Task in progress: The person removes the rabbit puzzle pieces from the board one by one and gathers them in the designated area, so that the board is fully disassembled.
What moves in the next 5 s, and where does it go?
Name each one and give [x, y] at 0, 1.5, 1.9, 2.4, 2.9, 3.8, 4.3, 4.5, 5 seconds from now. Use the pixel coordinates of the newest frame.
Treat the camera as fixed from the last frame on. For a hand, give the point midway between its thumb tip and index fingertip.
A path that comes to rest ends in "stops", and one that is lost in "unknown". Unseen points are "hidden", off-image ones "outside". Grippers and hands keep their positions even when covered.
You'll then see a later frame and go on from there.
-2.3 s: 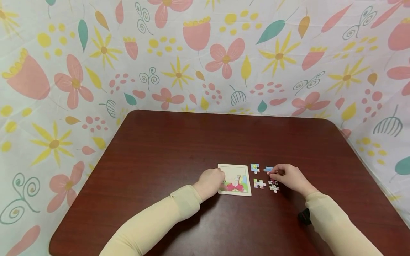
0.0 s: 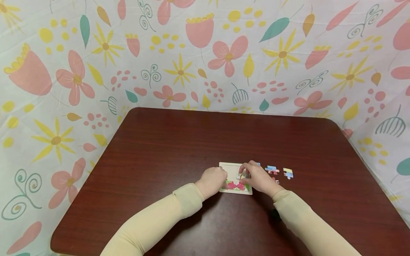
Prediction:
left hand: [231, 185] [231, 185] [233, 182] [244, 195] [242, 189] stops

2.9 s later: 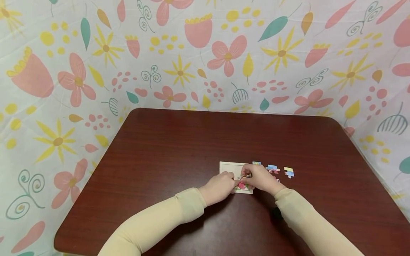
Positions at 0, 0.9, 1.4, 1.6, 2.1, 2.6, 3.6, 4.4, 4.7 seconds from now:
yellow and blue puzzle piece: [245, 178] [246, 179] [243, 178] [243, 177] [245, 176] [258, 177] [292, 186] stops
right hand: [249, 179] [249, 173] [247, 174] [246, 174] [249, 171] [262, 171] [294, 182] [294, 182] [289, 177]

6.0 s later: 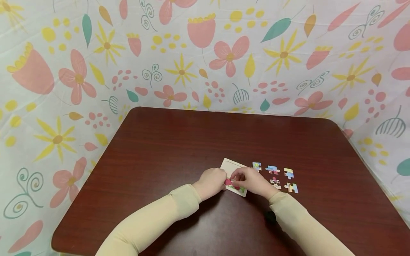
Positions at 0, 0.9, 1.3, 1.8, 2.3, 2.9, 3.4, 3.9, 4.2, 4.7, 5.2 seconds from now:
mostly green corner puzzle piece: [226, 182] [228, 182] [227, 182] [228, 182] [229, 181] [241, 183] [255, 190] [262, 196] stops
right hand: [239, 182] [234, 181] [234, 181] [235, 180] [237, 176] [249, 178] [263, 185] [270, 191] [272, 191] [262, 183] [243, 181]

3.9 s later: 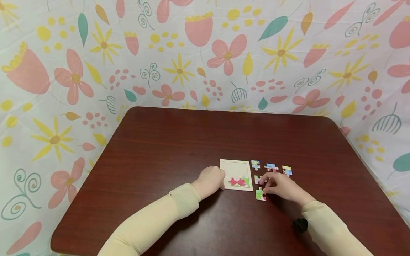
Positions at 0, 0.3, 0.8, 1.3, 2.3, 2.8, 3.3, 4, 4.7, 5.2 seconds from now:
mostly red puzzle piece: [236, 182] [236, 182] [236, 182] [236, 182] [236, 182] [235, 182] [235, 182] [238, 181] [259, 186] [272, 192]
right hand: [268, 188] [270, 189] [261, 181] [242, 179] [240, 182] [240, 181] [242, 178] [246, 177] [266, 182] [279, 187]

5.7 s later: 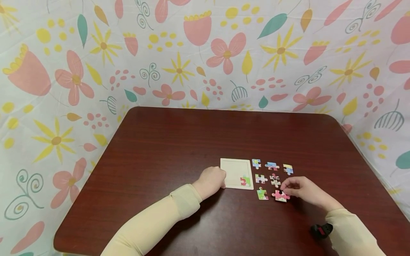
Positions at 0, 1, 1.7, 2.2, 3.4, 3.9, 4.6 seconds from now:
green and red corner puzzle piece: [245, 181] [245, 181] [245, 181] [247, 179] [247, 180] [255, 179] [287, 187]
right hand: [288, 190] [288, 192] [255, 180] [252, 179] [254, 174] [262, 172] [294, 180]

